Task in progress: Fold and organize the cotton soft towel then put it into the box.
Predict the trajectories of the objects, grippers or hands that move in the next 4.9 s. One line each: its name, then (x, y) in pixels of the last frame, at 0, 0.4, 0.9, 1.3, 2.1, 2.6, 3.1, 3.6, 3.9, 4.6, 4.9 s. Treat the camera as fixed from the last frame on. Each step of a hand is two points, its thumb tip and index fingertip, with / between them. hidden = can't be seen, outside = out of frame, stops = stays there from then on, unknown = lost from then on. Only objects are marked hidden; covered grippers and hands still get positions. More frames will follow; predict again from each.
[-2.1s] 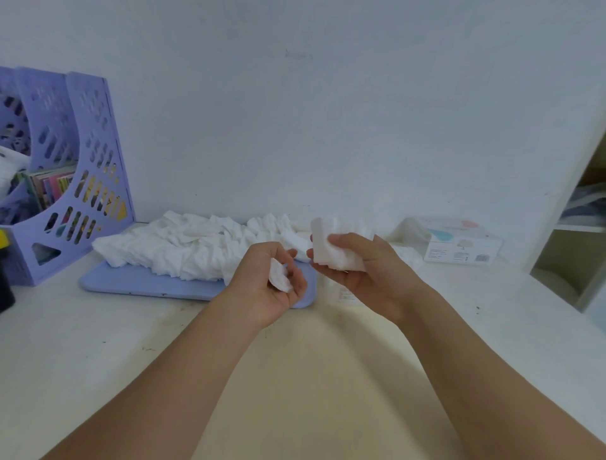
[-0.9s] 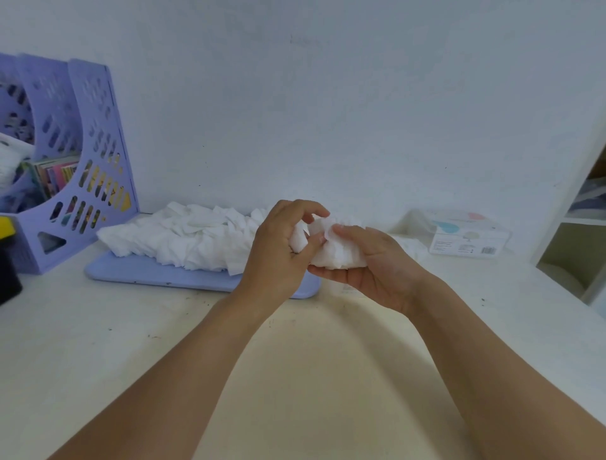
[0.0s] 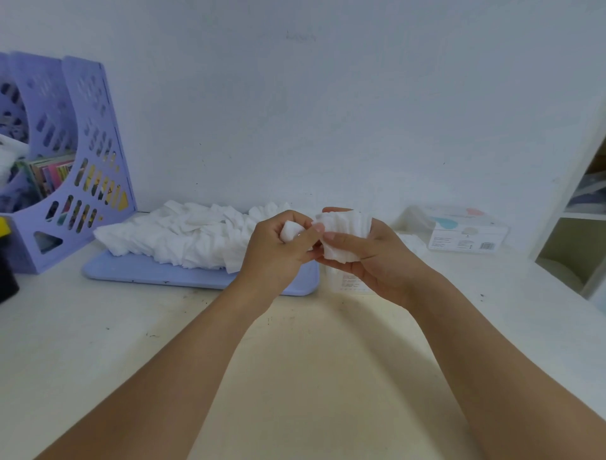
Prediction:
stack of folded white cotton towels: (339, 235) (344, 230) (346, 226) (344, 232) (334, 248) (332, 253) (334, 247) (335, 248) (341, 243) (336, 249) (334, 249)
left hand: (318, 225)/(317, 235) (297, 215)/(296, 226) (310, 216)/(310, 222) (316, 222)/(326, 223) (319, 224)/(355, 257) (321, 223)/(358, 263) (343, 255)/(362, 260) (322, 280)/(360, 259) (318, 279)/(355, 255) (317, 212)/(367, 253) (333, 239)/(367, 258)
right hand: (325, 237)/(324, 219) (335, 234)/(333, 212) (327, 227)/(327, 211) (332, 238)/(333, 211) (326, 274)/(315, 220) (325, 276)/(312, 220) (323, 275)/(314, 217) (326, 268)/(319, 215) (332, 259)/(323, 205) (331, 269)/(317, 210) (336, 268)/(318, 215)

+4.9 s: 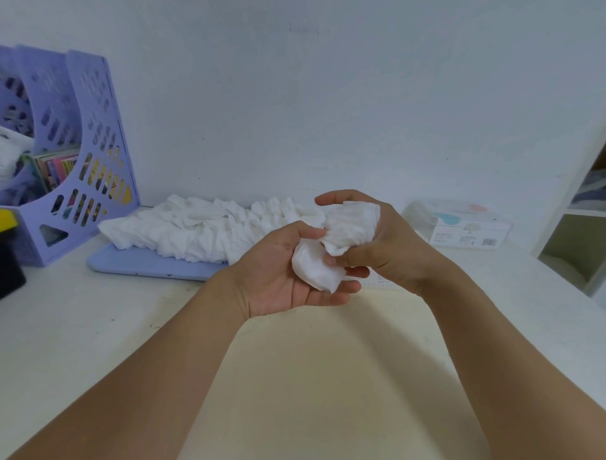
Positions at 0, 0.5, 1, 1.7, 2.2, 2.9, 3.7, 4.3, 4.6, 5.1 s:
stack of folded white cotton towels: (335, 243) (335, 239) (328, 239) (332, 245) (334, 243) (325, 242) (322, 250) (328, 230) (338, 230) (422, 246)
left hand: (334, 232)/(368, 252) (329, 270)/(360, 254) (318, 242)/(347, 232) (323, 207)/(354, 228) (316, 215)/(347, 234) (338, 220)/(346, 225) (338, 238)/(351, 229) (321, 228)/(339, 219) (334, 228)/(322, 203) (360, 281)/(362, 254)
right hand: (337, 262)/(320, 209) (328, 259)/(321, 208) (325, 253)/(318, 205) (315, 266)/(315, 208) (325, 253)/(325, 196) (300, 278)/(306, 211) (300, 272)/(300, 195) (325, 228)/(316, 202) (328, 223)/(338, 230) (401, 228)/(427, 240)

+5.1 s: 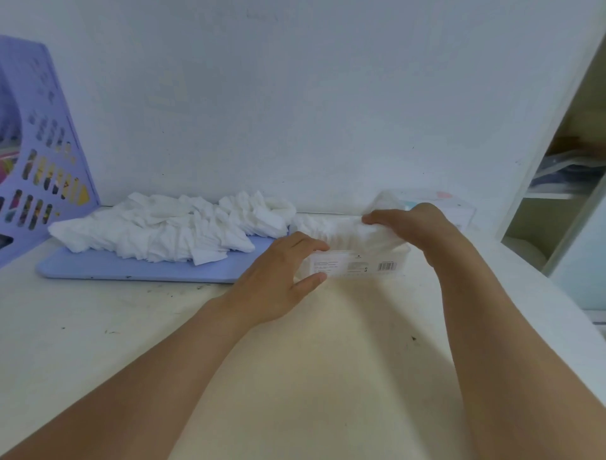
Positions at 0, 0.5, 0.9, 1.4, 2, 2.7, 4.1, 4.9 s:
stack of folded white cotton towels: hidden hidden hidden hidden (198, 239) (190, 237) (298, 230) (303, 234)
left hand: (326, 272)/(328, 245) (320, 275)/(325, 246) (322, 273)/(328, 247) (320, 268)/(323, 233) (158, 244)/(171, 227) (172, 236)/(170, 227) (292, 229)/(300, 228) (304, 233)/(309, 222)
right hand: (365, 218)/(391, 228) (365, 228)/(399, 235) (362, 244)/(398, 227) (363, 235)/(396, 216) (189, 266)/(225, 222) (207, 241)/(219, 232) (317, 211)/(322, 212) (320, 214)/(318, 214)

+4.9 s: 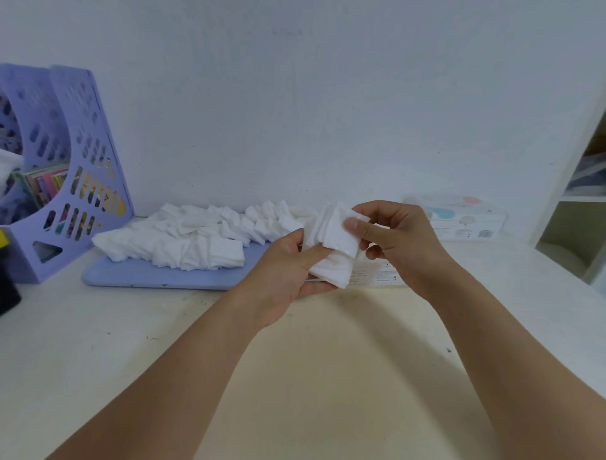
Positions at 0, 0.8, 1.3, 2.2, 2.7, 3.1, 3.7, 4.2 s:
stack of folded white cotton towels: (332, 244) (334, 237) (333, 229) (336, 237) (338, 246) (330, 248) (320, 240) (320, 247)
left hand: (334, 242)/(338, 231) (320, 230)/(334, 235) (313, 233)/(323, 230) (328, 254)/(336, 237) (335, 262)/(343, 237) (337, 242)/(338, 234) (308, 236)/(330, 231) (337, 238)/(335, 234)
right hand: (349, 223)/(347, 223) (344, 226)/(350, 214) (364, 203)/(367, 198) (352, 224)/(357, 199) (348, 239)/(343, 216) (335, 238)/(340, 212) (338, 232)/(326, 232) (324, 246)/(324, 238)

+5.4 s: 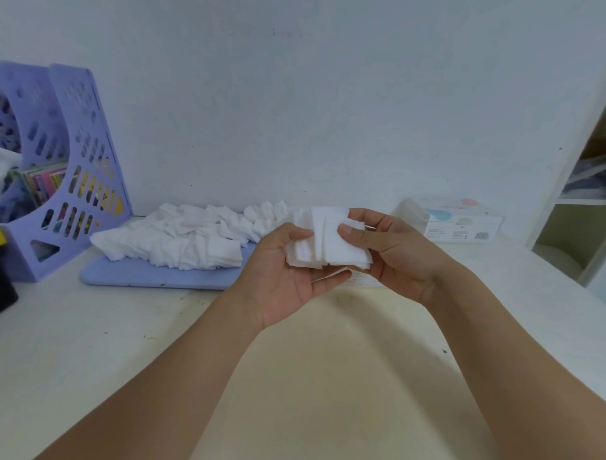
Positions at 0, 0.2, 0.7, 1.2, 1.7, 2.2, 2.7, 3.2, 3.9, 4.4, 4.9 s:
stack of folded white cotton towels: (328, 239) (331, 237) (326, 228) (336, 245) (338, 243) (341, 235) (331, 247) (321, 234) (323, 253) (321, 242) (326, 243)
left hand: (317, 237)/(337, 229) (310, 211)/(341, 223) (304, 207)/(333, 223) (327, 225)/(342, 237) (313, 212)/(342, 233) (319, 220)/(342, 238) (318, 217)/(341, 236) (302, 208)/(329, 222) (327, 218)/(355, 240) (316, 216)/(346, 239) (323, 216)/(353, 239)
right hand: (342, 229)/(329, 222) (343, 224)/(335, 218) (361, 207)/(344, 202) (345, 232)/(339, 223) (346, 233)/(339, 225) (353, 219)/(342, 215) (339, 235)/(339, 218) (336, 224)/(332, 215) (329, 231)/(329, 224) (341, 216)/(341, 213) (342, 221)/(338, 215)

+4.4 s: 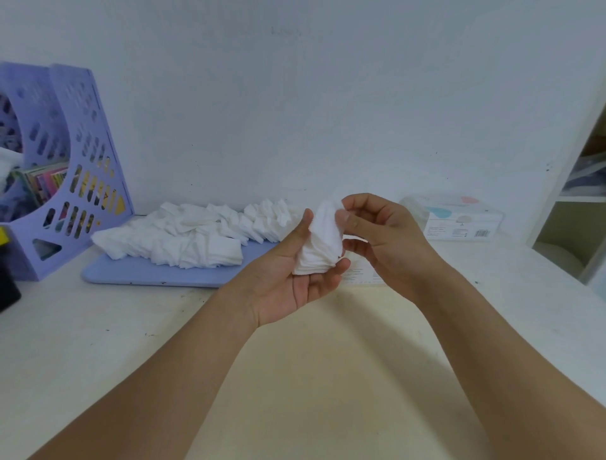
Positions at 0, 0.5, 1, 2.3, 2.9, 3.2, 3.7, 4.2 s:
stack of folded white cotton towels: (320, 240) (325, 241) (319, 251) (373, 207) (387, 251) hidden hidden hidden
left hand: (315, 214)/(345, 237) (322, 213)/(352, 237) (335, 240)/(349, 242) (332, 248)/(325, 227) (352, 293)/(359, 258) (348, 285)/(358, 259) (324, 262)/(325, 234) (255, 234)/(254, 217)
right hand: (340, 214)/(340, 211) (341, 219)/(337, 212) (317, 290)/(306, 211) (366, 207)/(368, 192) (375, 259)/(382, 244) (373, 259)/(397, 221) (359, 234)/(397, 197) (266, 226)/(279, 216)

